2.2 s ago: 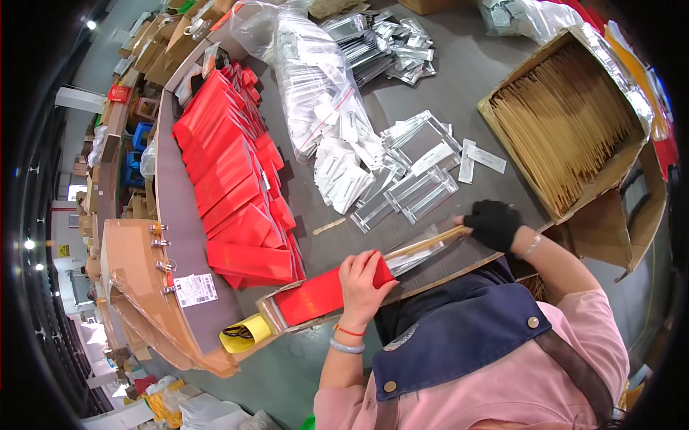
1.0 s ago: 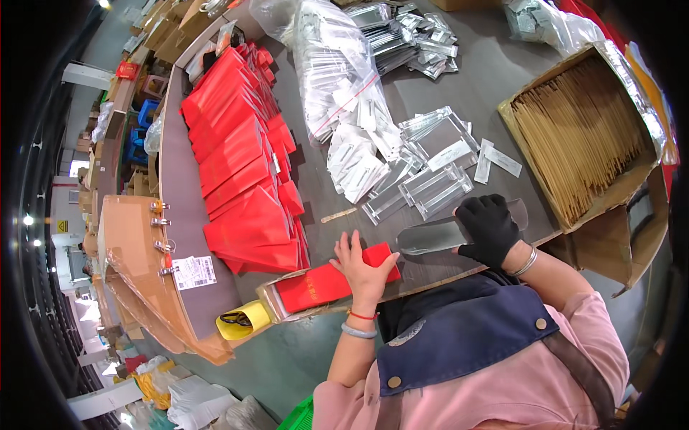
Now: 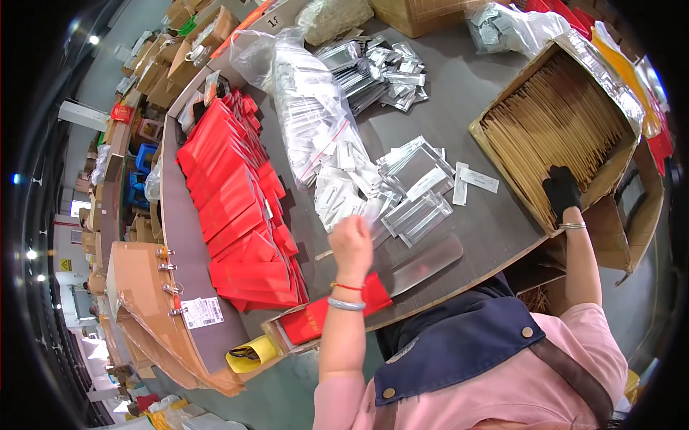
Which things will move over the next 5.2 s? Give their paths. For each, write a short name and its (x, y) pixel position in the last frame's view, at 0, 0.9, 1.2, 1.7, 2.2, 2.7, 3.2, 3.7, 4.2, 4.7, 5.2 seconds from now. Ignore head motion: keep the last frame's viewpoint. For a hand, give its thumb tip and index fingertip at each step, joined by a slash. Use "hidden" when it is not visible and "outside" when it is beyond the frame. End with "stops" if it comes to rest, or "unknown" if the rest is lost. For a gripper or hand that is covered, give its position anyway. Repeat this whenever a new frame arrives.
flat metal guide blade: (415, 271) (415, 271) (415, 271) (421, 264) (437, 252) (401, 277) (415, 271) stops
red paper sleeve: (325, 313) (333, 310) (341, 309) (333, 305) (247, 265) (247, 265) hidden hidden hidden hidden hidden
pair of wooden chopsticks: hidden (433, 255) (414, 264) hidden hidden hidden hidden hidden hidden hidden hidden
small white packet: (369, 213) (421, 272) (414, 274) hidden hidden hidden hidden hidden hidden hidden hidden
small white packet: hidden hidden hidden hidden hidden hidden (351, 221) (381, 211) (398, 240) (414, 271) (414, 271)
clear silvery flat packet: hidden hidden hidden hidden hidden hidden hidden hidden (407, 233) (424, 266) (424, 266)
left hand: (363, 221)/(360, 222) (395, 294)/(381, 270) (406, 294)/(392, 265) (387, 293)/(395, 278) (388, 284)/(349, 269) (381, 274)/(351, 255) (342, 228)/(339, 222) (380, 226)/(368, 213) (394, 255)/(386, 251) (398, 291)/(387, 271) (392, 301)/(376, 275)
right hand: (545, 177)/(552, 167) (480, 242)/(467, 234) (449, 244)/(447, 239) (434, 280)/(424, 247) (441, 271)/(436, 239) (412, 285)/(404, 254) (547, 175)/(551, 167) (546, 177)/(549, 169) (548, 178)/(552, 170) (546, 177)/(550, 161) (480, 238)/(471, 232)

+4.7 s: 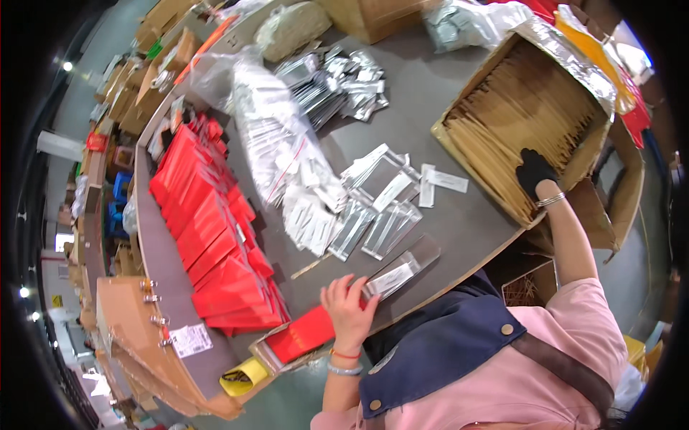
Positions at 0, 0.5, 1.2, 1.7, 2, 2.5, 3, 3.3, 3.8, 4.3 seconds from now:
flat metal guide blade: (396, 274) (396, 274) (402, 270) (417, 258) (401, 275) (388, 279) stops
red paper sleeve: (315, 328) (314, 324) (329, 318) (228, 295) hidden hidden hidden hidden hidden hidden
red paper sleeve: hidden hidden hidden (289, 333) (289, 334) (299, 331) (299, 331) (299, 331) (310, 324) (321, 322)
pair of wooden chopsticks: hidden hidden hidden hidden hidden hidden hidden (525, 115) (397, 263) (394, 265)
small white packet: hidden hidden hidden hidden hidden hidden (339, 226) (362, 231) (392, 277) (396, 276)
clear silvery flat packet: hidden hidden hidden hidden hidden hidden hidden (356, 218) (403, 269) (404, 267)
left hand: (378, 299)/(366, 281) (375, 309)/(355, 285) (384, 300)/(390, 278) (368, 294)/(326, 280) (367, 293)/(324, 281) (322, 241)/(315, 236) (346, 236)/(339, 232) (357, 237)/(348, 226) (381, 297)/(366, 276) (388, 294)/(371, 265)
right hand: (521, 169)/(524, 152) (457, 238)/(447, 233) (413, 279)/(400, 249) (425, 274)/(416, 242) (413, 289)/(401, 260) (482, 186)/(487, 163) (524, 164)/(527, 156) (541, 147)/(542, 143) (437, 252)/(423, 243) (422, 250)/(421, 241)

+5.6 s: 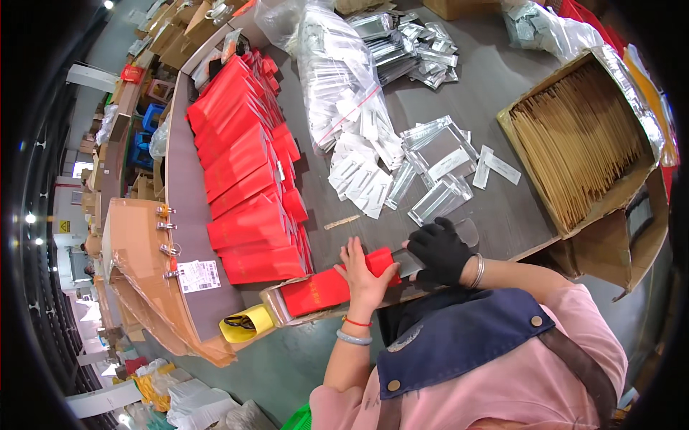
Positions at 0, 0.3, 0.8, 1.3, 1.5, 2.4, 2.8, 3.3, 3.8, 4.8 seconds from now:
flat metal guide blade: (409, 259) (426, 253) (426, 253) (426, 253) (426, 253) (448, 228) (455, 240) (410, 261) (423, 255) (423, 255)
red paper sleeve: (335, 286) (331, 288) (331, 288) (336, 287) (333, 287) (293, 257) (261, 264) (261, 264) (261, 264) hidden
red paper sleeve: hidden hidden hidden hidden hidden (364, 278) (332, 286) (336, 283) (366, 278) (366, 278)
pair of wooden chopsticks: hidden hidden hidden (445, 217) (441, 245) hidden hidden hidden hidden hidden
small white packet: hidden hidden (422, 206) (429, 251) (430, 255) hidden hidden hidden hidden hidden
clear silvery flat packet: hidden hidden (438, 198) (444, 245) (441, 246) hidden hidden hidden hidden hidden
left hand: (395, 262)/(356, 239) (375, 210)/(366, 205) (421, 213)/(413, 206) (426, 263)/(418, 245) (402, 283)/(389, 253) (358, 255)/(359, 250) (395, 265)/(358, 242) (393, 262)/(358, 237) (363, 195)/(352, 184) (429, 210)/(425, 200)
right hand: (414, 278)/(407, 246) (500, 195)/(506, 171) (557, 178)/(560, 168) (494, 222)/(485, 210) (478, 241)/(470, 232) (452, 251)/(455, 217) (458, 260)/(459, 224) (420, 277)/(411, 243) (569, 179)/(578, 169) (570, 175)/(569, 170)

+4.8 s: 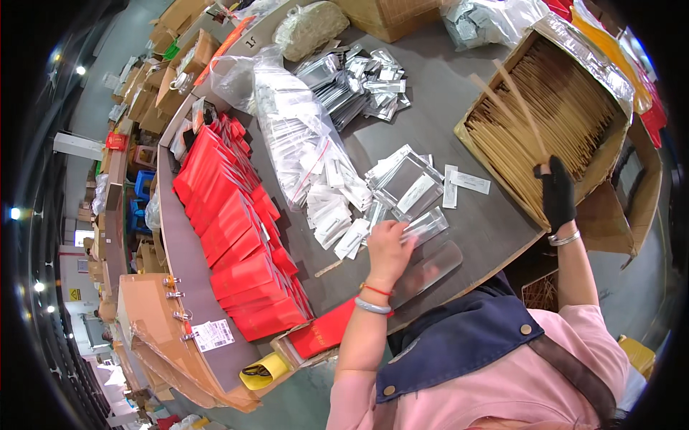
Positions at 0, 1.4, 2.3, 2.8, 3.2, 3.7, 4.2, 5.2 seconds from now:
flat metal guide blade: (420, 276) (427, 269) (402, 287) (421, 276) (421, 276) (421, 276) (421, 276) (414, 277)
red paper sleeve: (335, 326) (348, 317) (265, 309) hidden hidden hidden hidden hidden
red paper sleeve: hidden hidden (313, 325) (334, 329) (334, 329) (338, 322) (347, 319) (263, 315)
small white packet: hidden hidden hidden (358, 231) (415, 235) (418, 275) hidden hidden
clear silvery flat packet: hidden (414, 232) (414, 232) (414, 232) (425, 230) (427, 272) (425, 271) hidden
left hand: (411, 238)/(405, 230) (409, 300)/(414, 277) (391, 292)/(352, 276) (347, 237)/(346, 236) (413, 246)/(403, 235) (406, 298)/(391, 277) (409, 298)/(396, 268) (388, 294)/(348, 280)
right hand: (545, 166)/(544, 161) (433, 284)/(420, 255) (419, 303)/(407, 273) (542, 173)/(547, 164) (549, 166)/(550, 157) (463, 249)/(453, 241) (440, 258)/(441, 250) (441, 286)/(430, 256)

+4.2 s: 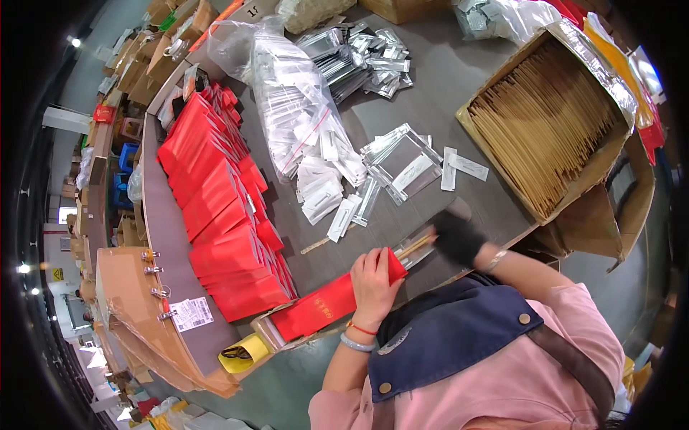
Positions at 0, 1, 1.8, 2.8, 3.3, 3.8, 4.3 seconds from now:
flat metal guide blade: (418, 253) (412, 255) (418, 250) (418, 250) (418, 250) (421, 234) (411, 260)
red paper sleeve: (335, 299) (245, 293) hidden hidden hidden hidden hidden
red paper sleeve: hidden (318, 307) (318, 303) (320, 307) (331, 299) (226, 268) hidden
small white packet: hidden hidden (408, 206) (410, 269) hidden hidden hidden
clear silvery flat packet: hidden hidden (416, 202) (413, 259) hidden hidden hidden
left hand: (398, 281)/(386, 248) (376, 276)/(334, 259) (406, 227)/(404, 208) (382, 298)/(369, 268) (401, 273)/(392, 241) (267, 258)/(263, 243) (376, 278)/(332, 262)
right hand: (431, 242)/(432, 234) (431, 270)/(422, 238) (538, 171)/(545, 160) (472, 236)/(454, 231) (405, 269)/(402, 254) (436, 245)/(433, 213) (427, 276)/(416, 244)

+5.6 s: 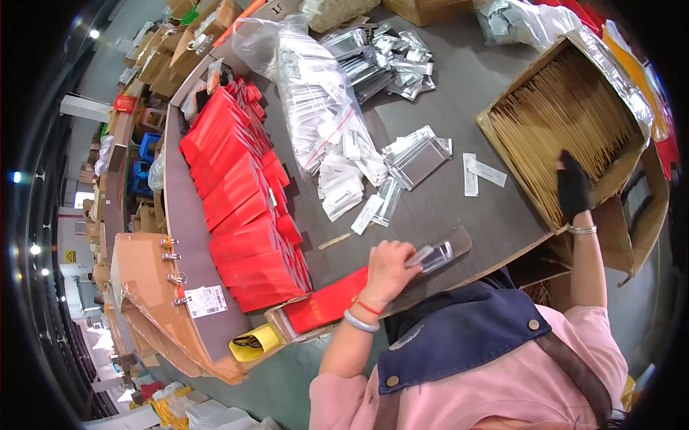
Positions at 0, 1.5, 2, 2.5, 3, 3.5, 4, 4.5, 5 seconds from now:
flat metal guide blade: (428, 259) (450, 240) (403, 268) (425, 257) (425, 257) (425, 257) (425, 257) (425, 257) (429, 253)
red paper sleeve: hidden (329, 302) (335, 298) (332, 300) (332, 300) (332, 300) (332, 300) (338, 300) (347, 292)
pair of wooden chopsticks: hidden hidden hidden hidden hidden (522, 142) (470, 192) (421, 256) hidden
small white packet: hidden hidden (372, 211) (397, 187) (425, 203) (419, 206) (424, 216) (420, 266) hidden
clear silvery flat packet: hidden hidden hidden hidden (435, 190) (429, 192) (432, 215) (428, 258) hidden
left hand: (417, 270)/(411, 255) (390, 276)/(354, 255) (389, 270)/(354, 250) (389, 190)/(386, 190) (418, 215)/(416, 202) (414, 215)/(410, 201) (422, 233)/(415, 218) (408, 287)/(395, 256) (411, 276)/(419, 252)
right hand: (560, 166)/(560, 155) (452, 260)/(453, 224) (412, 284)/(406, 252) (551, 175)/(559, 165) (560, 171)/(563, 166) (532, 174)/(530, 169) (488, 211)/(485, 208) (457, 245)/(449, 238) (435, 263)/(425, 233)

